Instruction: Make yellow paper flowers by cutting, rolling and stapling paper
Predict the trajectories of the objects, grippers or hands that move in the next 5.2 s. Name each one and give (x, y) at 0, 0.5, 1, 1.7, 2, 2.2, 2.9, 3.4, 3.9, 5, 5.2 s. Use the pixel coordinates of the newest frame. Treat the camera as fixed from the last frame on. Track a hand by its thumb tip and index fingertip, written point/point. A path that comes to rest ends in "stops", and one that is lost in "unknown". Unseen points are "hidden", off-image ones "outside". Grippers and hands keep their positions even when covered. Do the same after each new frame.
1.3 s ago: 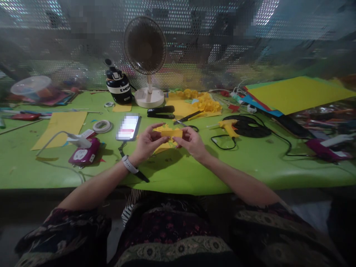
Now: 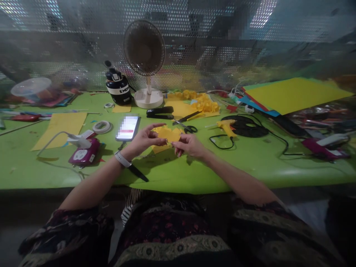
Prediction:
small yellow paper piece: (170, 136) (172, 137) (167, 144) (168, 140) (169, 140) (169, 139) (169, 139) (168, 143) (170, 146) (164, 138) (165, 137)
left hand: (165, 141)/(164, 125) (166, 135)/(165, 134) (165, 139)/(160, 142) (168, 144)/(168, 144) (168, 145)/(170, 145) (170, 143)/(169, 146) (171, 144)/(170, 148) (171, 145)/(167, 149) (171, 151)/(166, 154) (169, 139)/(164, 139) (170, 140)/(166, 143)
right hand: (170, 145)/(175, 148) (167, 148)/(171, 151) (174, 148)/(168, 140) (172, 140)/(174, 143) (172, 140)/(176, 143) (172, 140)/(176, 143) (172, 138)/(178, 139) (169, 143)/(177, 149) (171, 144)/(178, 149) (189, 133)/(191, 132) (188, 134)/(192, 135)

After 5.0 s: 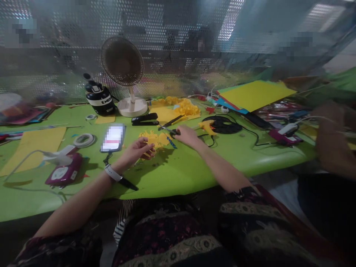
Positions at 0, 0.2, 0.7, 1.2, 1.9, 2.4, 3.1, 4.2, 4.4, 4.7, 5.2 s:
small yellow paper piece: (150, 144) (151, 143) (149, 141) (146, 136) (140, 131) (143, 134) stops
black-handled scissors: (171, 131) (171, 132) (173, 134) (173, 131) (159, 141) (156, 143) stops
left hand: (155, 145)/(151, 145) (156, 145)/(153, 148) (152, 142)/(149, 143) (148, 137)/(148, 138) (142, 132)/(143, 136) (146, 134)/(147, 139) stops
right hand: (175, 136)/(177, 135) (175, 138)/(178, 138) (175, 140)/(181, 140) (178, 137)/(179, 135) (154, 149)/(163, 145) (154, 152)/(163, 148) (153, 151)/(162, 149) stops

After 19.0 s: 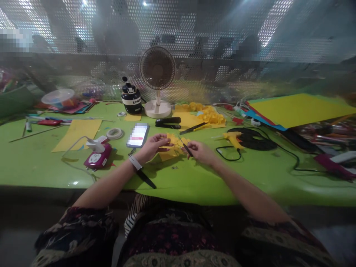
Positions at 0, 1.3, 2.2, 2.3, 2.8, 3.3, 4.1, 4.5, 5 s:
black-handled scissors: (185, 146) (181, 148) (182, 148) (182, 148) (182, 148) (181, 147) (182, 148) (187, 142) (204, 129)
left hand: (169, 140)/(167, 138) (171, 142)/(170, 133) (170, 142)/(169, 133) (170, 142)/(169, 133) (170, 141)/(169, 133) (170, 140)/(168, 134) (169, 140)/(167, 135) (168, 140)/(167, 134) (163, 134)/(165, 134)
right hand: (178, 148)/(187, 152) (178, 153)/(184, 156) (178, 153)/(187, 155) (178, 153)/(187, 155) (178, 153)/(187, 156) (178, 152)/(187, 156) (176, 153)/(187, 156) (181, 146)/(189, 150) (200, 133)/(208, 137)

